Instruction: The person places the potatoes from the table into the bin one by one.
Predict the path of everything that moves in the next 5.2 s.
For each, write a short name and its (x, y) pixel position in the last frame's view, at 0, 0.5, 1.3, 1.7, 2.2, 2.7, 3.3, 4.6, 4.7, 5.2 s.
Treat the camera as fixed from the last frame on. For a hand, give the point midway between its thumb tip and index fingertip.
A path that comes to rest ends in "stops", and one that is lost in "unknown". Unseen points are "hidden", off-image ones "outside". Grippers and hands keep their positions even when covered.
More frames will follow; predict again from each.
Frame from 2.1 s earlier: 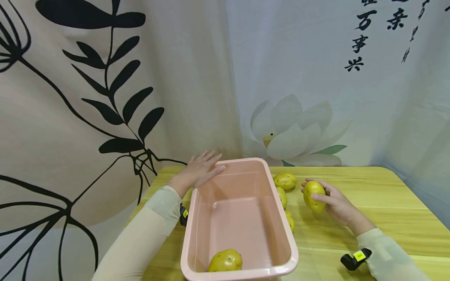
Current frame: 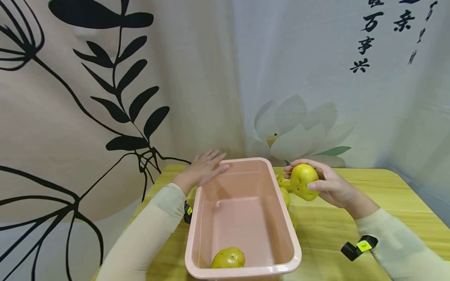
yellow potato: (304, 182) (287, 181) (259, 192) (249, 193) (244, 199) (233, 208) (230, 223) (256, 255) stops
right hand: (294, 176) (275, 176) (246, 191) (236, 195) (231, 203) (218, 214) (216, 228) (217, 233) (217, 233) (216, 227)

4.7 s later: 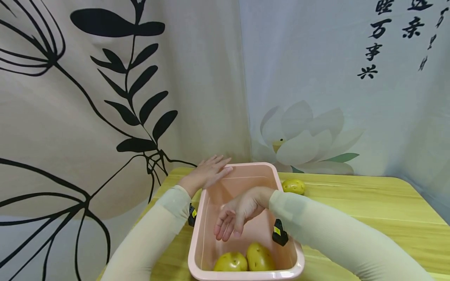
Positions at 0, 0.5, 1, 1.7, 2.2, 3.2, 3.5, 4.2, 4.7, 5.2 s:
right hand: (221, 235) (220, 229) (218, 224) (219, 222) (224, 224) (254, 217) (266, 212) (305, 208) (294, 214) (287, 222)

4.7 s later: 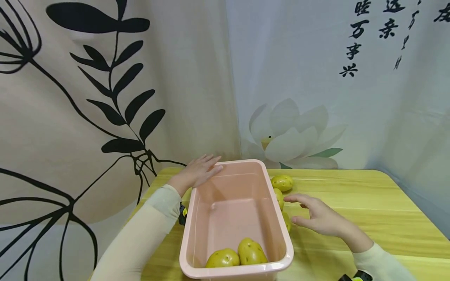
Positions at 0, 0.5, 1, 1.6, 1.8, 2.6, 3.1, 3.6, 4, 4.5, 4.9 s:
yellow potato: (287, 222) (287, 222) (288, 225) (290, 227) (292, 227) (312, 218) (320, 212) (326, 210) stops
right hand: (282, 209) (277, 216) (269, 226) (271, 227) (275, 225) (302, 215) (309, 210) (315, 207) stops

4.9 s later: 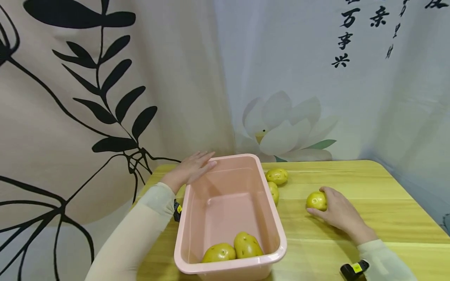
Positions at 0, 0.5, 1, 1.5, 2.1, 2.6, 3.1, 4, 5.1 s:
yellow potato: (317, 202) (317, 202) (315, 204) (313, 201) (311, 198) (310, 193) (310, 192) (312, 186) (293, 176)
right hand: (309, 198) (308, 201) (309, 202) (305, 200) (299, 198) (297, 191) (296, 185) (300, 175) (281, 167)

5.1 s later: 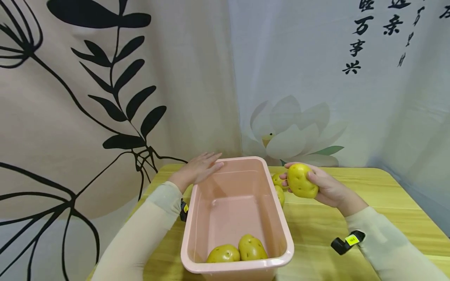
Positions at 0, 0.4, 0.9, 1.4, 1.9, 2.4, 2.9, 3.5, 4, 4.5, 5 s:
yellow potato: (302, 180) (288, 177) (271, 178) (253, 184) (241, 193) (230, 201) (225, 212) (229, 218) (230, 225) (228, 234) (228, 234)
right hand: (290, 170) (273, 171) (254, 174) (236, 186) (226, 200) (214, 206) (210, 220) (215, 226) (216, 231) (213, 228) (212, 226)

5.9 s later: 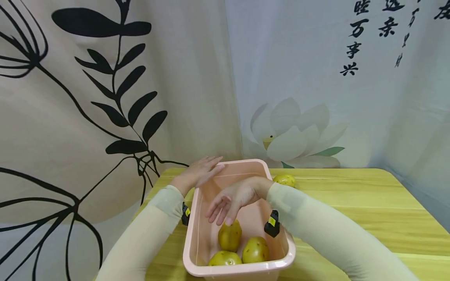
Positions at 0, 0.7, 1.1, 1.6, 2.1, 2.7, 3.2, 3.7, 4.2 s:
right hand: (212, 220) (210, 212) (212, 208) (225, 204) (258, 185) (293, 178) (296, 183) (287, 188) (278, 192)

